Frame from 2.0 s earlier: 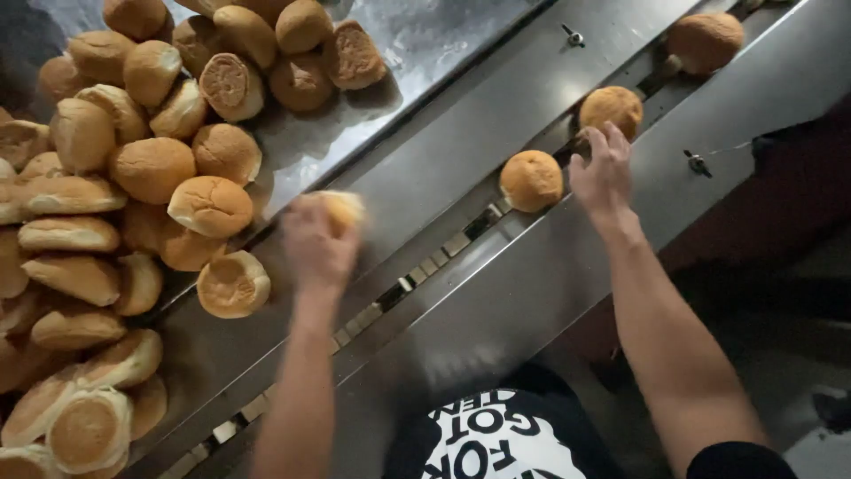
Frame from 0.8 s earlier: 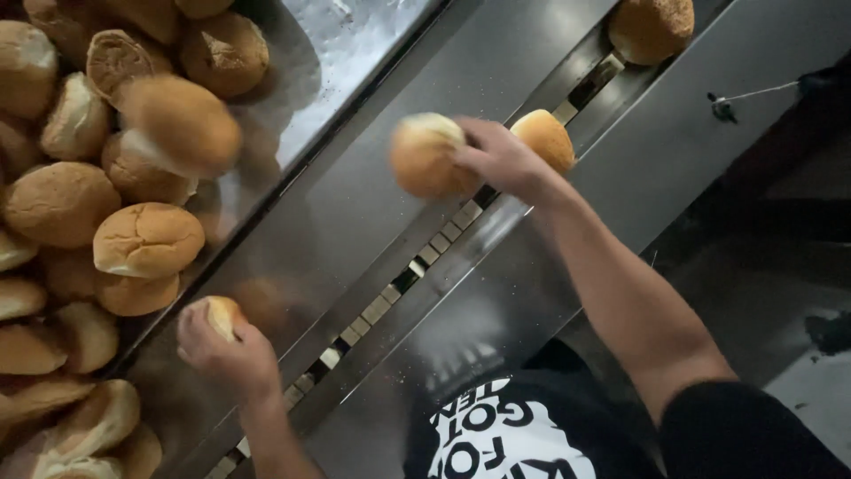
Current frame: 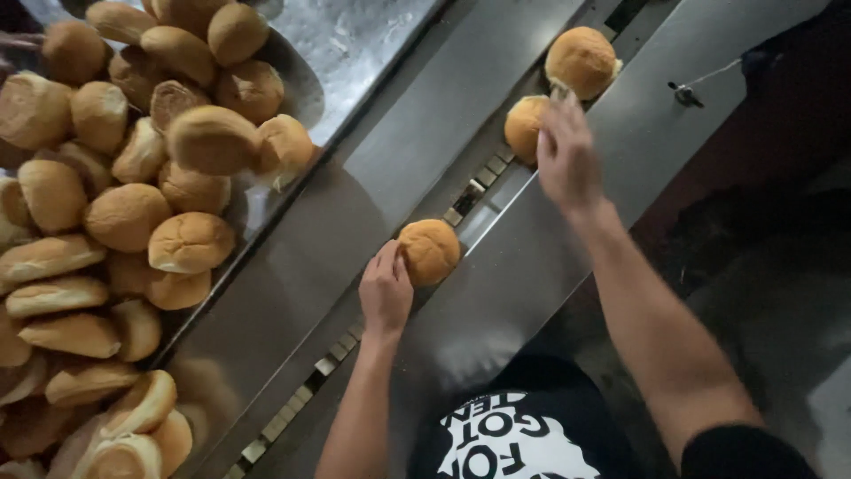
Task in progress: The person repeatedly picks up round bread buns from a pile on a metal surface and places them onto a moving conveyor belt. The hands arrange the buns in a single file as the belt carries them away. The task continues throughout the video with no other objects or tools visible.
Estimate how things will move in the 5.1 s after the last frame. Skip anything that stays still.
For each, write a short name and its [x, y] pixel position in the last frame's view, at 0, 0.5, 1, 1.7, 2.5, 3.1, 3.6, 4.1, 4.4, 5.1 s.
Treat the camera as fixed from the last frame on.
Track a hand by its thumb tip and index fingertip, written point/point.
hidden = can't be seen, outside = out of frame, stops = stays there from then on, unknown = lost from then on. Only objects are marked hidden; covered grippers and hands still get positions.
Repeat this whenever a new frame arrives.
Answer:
golden bread bun: [532, 129] [580, 72] hidden hidden hidden hidden hidden hidden hidden hidden
golden bread bun: [428, 251] [468, 207] [468, 207] [468, 207] hidden hidden hidden hidden hidden hidden
golden bread bun: [283, 146] [300, 124] [428, 315] [474, 189] [474, 189] hidden hidden hidden hidden hidden
golden bread bun: [213, 138] [233, 126] [390, 367] [390, 292] [450, 231] [450, 231] [450, 231] hidden hidden hidden
golden bread bun: [190, 242] [190, 242] [190, 242] [190, 242] [331, 363] [401, 368] [462, 351] [462, 351] [462, 351] hidden
golden bread bun: [178, 286] [178, 286] [178, 286] [178, 286] [267, 384] [350, 384] [414, 347] stops
golden bread bun: [128, 217] [128, 217] [128, 217] [128, 217] [128, 217] [128, 217] [228, 286] [312, 363] [338, 431] [358, 407]
golden bread bun: hidden hidden hidden hidden hidden [176, 239] [176, 239] [299, 283] [356, 307] [376, 291]
left hand: [400, 259]/[397, 241] [310, 147]/[290, 122] [378, 350]/[393, 324] [389, 298]/[374, 270] [360, 327]/[328, 310] [373, 353]/[349, 320] [218, 243]/[143, 233] [326, 314]/[294, 290] [368, 363]/[356, 324] [371, 333]/[352, 308]
right hand: [543, 131]/[537, 115] [506, 278]/[495, 263] [438, 324]/[436, 281] [484, 267]/[499, 234] [422, 396]/[419, 358] [427, 286]/[435, 263] [483, 268]/[481, 247] [459, 356]/[454, 336] [378, 334]/[376, 285] [386, 313]/[388, 279]

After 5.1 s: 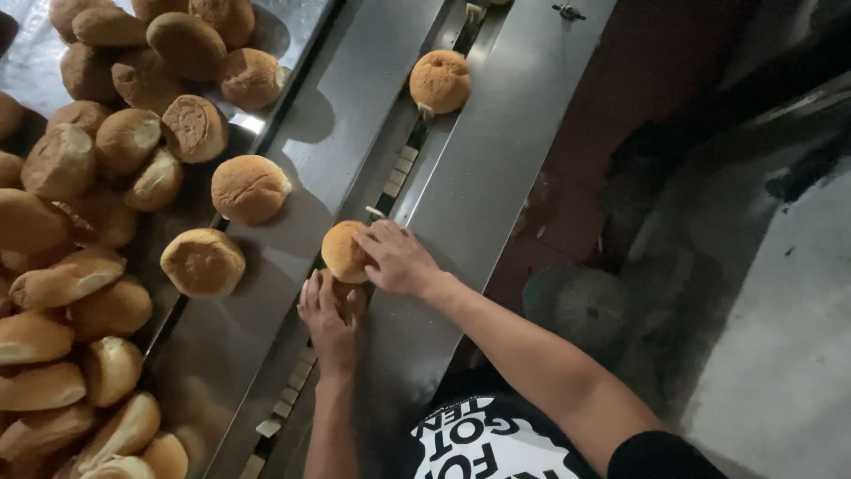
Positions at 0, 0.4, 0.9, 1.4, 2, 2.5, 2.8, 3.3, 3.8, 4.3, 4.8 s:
golden bread bun: [348, 295] [349, 230] [425, 56] [425, 56] [425, 56] [425, 56] hidden hidden hidden hidden hidden
golden bread bun: [348, 250] [414, 116] [439, 62] [439, 62] hidden hidden hidden hidden hidden hidden hidden
golden bread bun: [250, 189] [250, 189] [252, 188] [347, 237] [406, 86] [406, 86] [406, 86] [406, 86] hidden hidden hidden
golden bread bun: [202, 262] [202, 262] [178, 264] [278, 318] [347, 249] [353, 186] stops
golden bread bun: hidden hidden hidden [115, 303] [115, 303] hidden hidden hidden [187, 303] [294, 328] [368, 21]
golden bread bun: hidden hidden hidden hidden hidden hidden hidden hidden hidden [231, 334] [218, 317]
golden bread bun: hidden hidden hidden hidden [67, 272] [67, 272] [67, 272] [67, 272] [67, 272] [125, 247] [251, 163]
left hand: [353, 293]/[329, 274] [381, 261]/[359, 222] [256, 236]/[221, 200] [329, 317]/[299, 284] [402, 288]/[387, 272] [133, 281]/[42, 301] [146, 322]/[110, 318] [157, 301]/[113, 313] [225, 327]/[190, 299] [344, 353]/[322, 326] [270, 342]/[218, 320]
right hand: [363, 270]/[357, 239] [435, 139]/[431, 127] [429, 181]/[420, 161] [370, 260]/[358, 229] [417, 200]/[417, 179] [454, 290]/[444, 272] [416, 310]/[400, 287] [412, 358]/[395, 340] [414, 328]/[398, 308] [232, 267]/[193, 223] [340, 182]/[326, 170]

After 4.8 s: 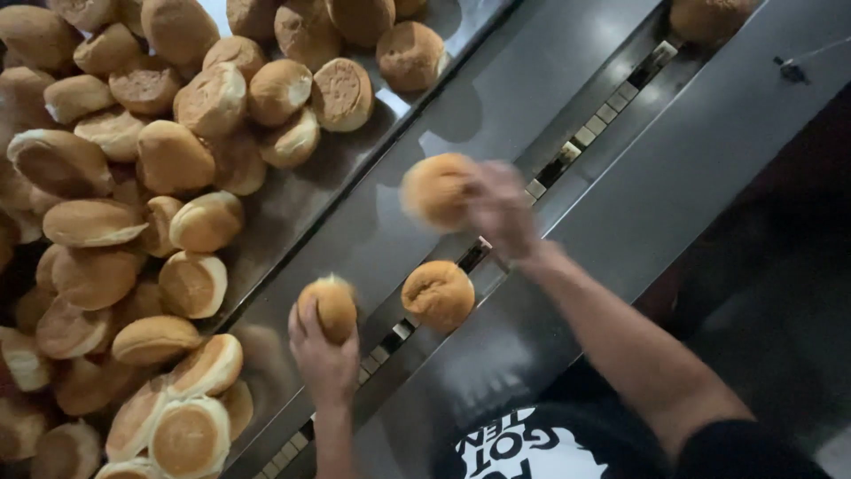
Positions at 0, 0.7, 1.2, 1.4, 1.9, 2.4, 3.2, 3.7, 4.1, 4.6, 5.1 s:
golden bread bun: [328, 309] [571, 151] [571, 151] [571, 151] [571, 151] [571, 151] [571, 151] [571, 151] hidden hidden hidden
golden bread bun: [441, 192] outside outside outside outside hidden hidden hidden hidden hidden hidden
golden bread bun: [410, 56] [410, 56] [574, 39] outside hidden hidden hidden hidden hidden hidden hidden
golden bread bun: [342, 94] [342, 94] [340, 110] [361, 148] [515, 306] [501, 234] [464, 152] [464, 152] [464, 152] hidden hidden
golden bread bun: [279, 92] [279, 92] [281, 97] [308, 123] [444, 315] [412, 328] [396, 234] [396, 234] [396, 234] [396, 234] hidden
golden bread bun: hidden hidden hidden hidden [319, 180] [319, 180] [319, 180] [374, 288] [433, 306] stops
golden bread bun: hidden hidden hidden hidden hidden hidden hidden [278, 296] [379, 367] [357, 387] [357, 387]
golden bread bun: hidden hidden hidden hidden hidden hidden hidden [279, 333] [398, 420] [303, 470] [257, 472]
golden bread bun: [189, 438] [189, 438] [189, 438] [189, 438] [189, 438] [189, 438] [189, 438] [189, 438] [189, 438] [189, 438] [165, 443]
left hand: [352, 330]/[312, 295] [405, 291]/[360, 273] [344, 159]/[314, 124] [337, 178]/[328, 157] [472, 343]/[455, 327] [401, 360]/[374, 373] [253, 197]/[188, 170] [337, 311]/[305, 316] [433, 367]/[391, 347] [310, 408]/[289, 421] [253, 389]/[183, 391]
right hand: [470, 194]/[460, 178] [425, 93]/[426, 35] [570, 78]/[590, 59] outside [517, 313]/[464, 274] [489, 225]/[507, 218] [347, 206]/[322, 158] [428, 302]/[393, 290] [439, 346]/[392, 285] [417, 276]/[421, 260] [335, 272]/[307, 237]

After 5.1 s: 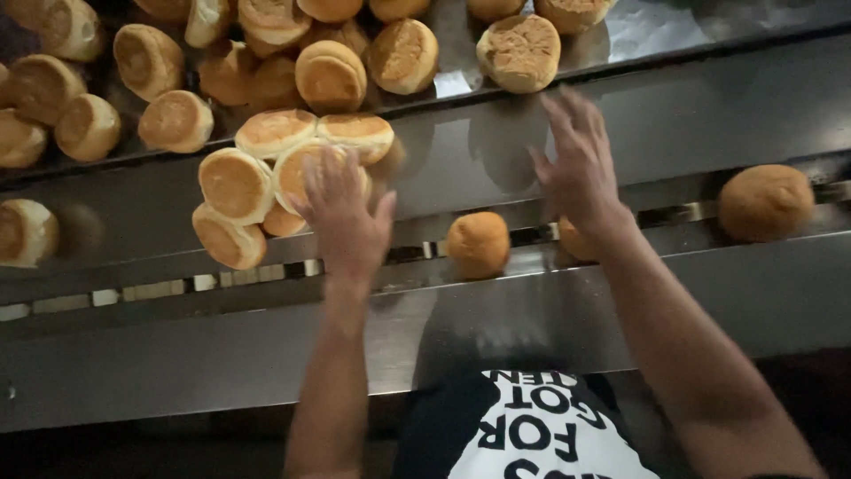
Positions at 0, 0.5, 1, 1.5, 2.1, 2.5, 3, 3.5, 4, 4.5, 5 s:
golden bread bun: [519, 53] [473, 151] [586, 240] [586, 240] [586, 240] [586, 240] [586, 240] [586, 240] hidden hidden hidden
golden bread bun: [355, 137] [365, 180] [414, 228] [457, 237] [505, 239] [677, 243] stops
golden bread bun: [312, 176] [316, 207] [349, 285] [386, 329] stops
golden bread bun: [237, 185] [254, 211] [309, 239] [296, 255] [364, 246] [406, 258] [337, 303] [453, 305] [485, 248] [704, 239] [704, 239]
golden bread bun: [277, 133] [293, 157] [366, 207] [331, 233] [357, 192] [311, 206] [243, 280] [422, 251] [360, 258] [636, 225] [636, 225]
golden bread bun: [227, 237] [214, 228] [259, 255] [298, 258] [372, 263] [453, 268] [459, 248] [697, 235] stops
golden bread bun: hidden hidden [332, 186] [332, 186] [332, 186] [332, 186] [332, 186] [332, 186] [332, 186] [346, 181] [472, 194]
golden bread bun: hidden hidden [268, 201] [268, 201] [268, 201] [268, 201] [268, 201] [268, 201] [268, 201] [277, 196] [424, 152]
left hand: [393, 192]/[349, 146] [338, 219]/[330, 175] [358, 275]/[358, 240] [391, 286]/[353, 248] [375, 214]/[363, 221] [396, 225]/[395, 222] [291, 278]/[318, 251] [445, 288]/[445, 279] [359, 265]/[337, 256] [382, 202]/[334, 158] [454, 221]/[462, 169]
right hand: [532, 148]/[543, 97] [512, 168]/[506, 158] [427, 270]/[432, 209] [492, 234]/[491, 232] [537, 244]/[539, 241] [482, 278]/[476, 209] [493, 251]/[523, 194] [507, 317]/[496, 260] [525, 250]/[544, 213] [549, 259]/[552, 227] [484, 229]/[472, 173]

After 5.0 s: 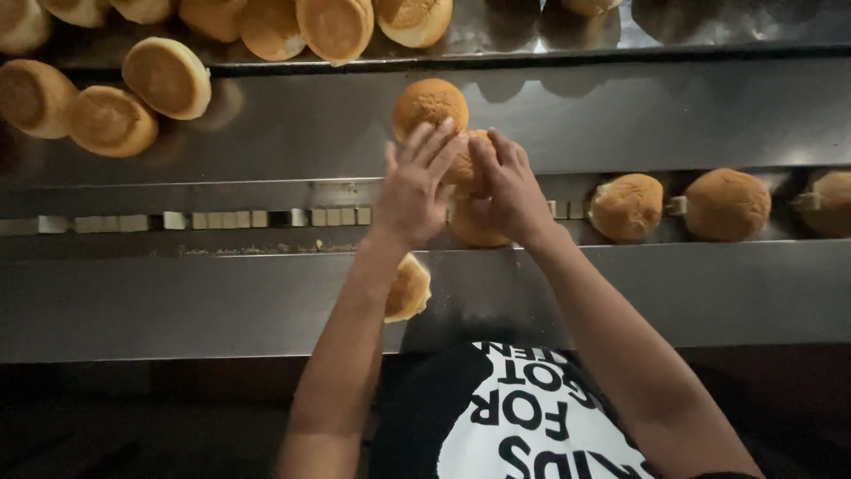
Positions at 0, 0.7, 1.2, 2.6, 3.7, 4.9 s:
golden bread bun: [403, 287] [403, 287] [389, 289] [302, 220] [302, 220] hidden
golden bread bun: [472, 162] [459, 208] [521, 213] [521, 213] [521, 213] hidden
golden bread bun: [429, 112] [306, 202] [371, 213] [411, 218] [411, 218] hidden
golden bread bun: [166, 77] [166, 77] [166, 77] [166, 77] [380, 185] [450, 228]
golden bread bun: [112, 121] [112, 121] [112, 121] [112, 121] [291, 163] [350, 223]
left hand: [448, 189]/[465, 136] [315, 226]/[313, 214] [377, 237]/[365, 207] [237, 207]/[230, 193] [304, 197]/[282, 139] outside
right hand: [476, 201]/[473, 142] [450, 257]/[442, 206] [434, 288]/[409, 265] [439, 261]/[432, 231] [356, 184]/[392, 159] [465, 290]/[470, 265]

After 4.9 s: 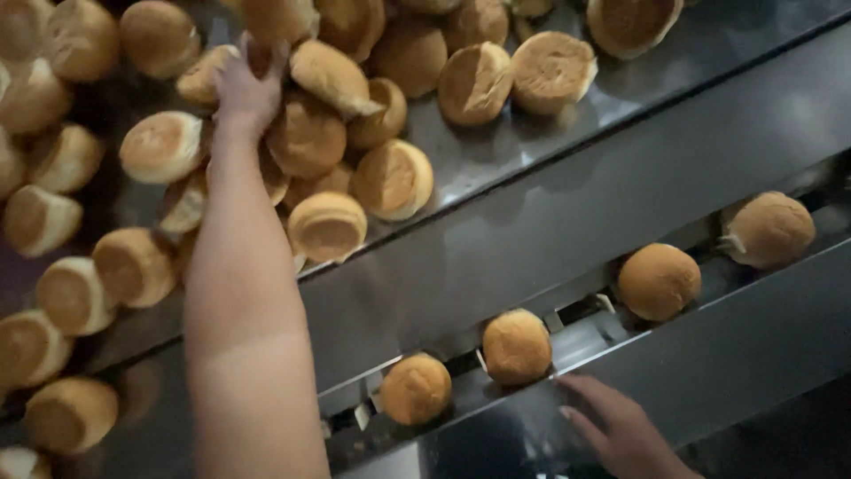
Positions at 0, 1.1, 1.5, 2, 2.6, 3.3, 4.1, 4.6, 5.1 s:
golden bread bun: hidden [629, 192] [581, 335] [644, 307] [699, 249] hidden hidden hidden hidden
golden bread bun: hidden [406, 363] [495, 354] [603, 354] outside outside outside hidden hidden
golden bread bun: hidden [484, 281] [626, 401] outside outside outside outside outside hidden
golden bread bun: hidden [535, 236] [535, 236] [535, 236] [569, 256] [383, 449] outside stops
golden bread bun: hidden [608, 255] [608, 255] [608, 255] [608, 255] [562, 267] [675, 340] [460, 403] [441, 362]
left hand: [285, 44]/[246, 32] [484, 303]/[450, 273] [466, 338]/[415, 333] [551, 346]/[523, 304] [529, 276]/[526, 233] [384, 428]/[346, 412] [568, 348]/[535, 309] [360, 462]/[344, 449] [93, 295]/[54, 282]
right hand: [568, 415]/[556, 380] [640, 192]/[661, 163] [587, 327]/[570, 296] [650, 308]/[646, 262] [699, 240]/[684, 198] [589, 326]/[565, 266] [694, 328]/[670, 282] [461, 399]/[450, 357] [489, 371]/[473, 343]

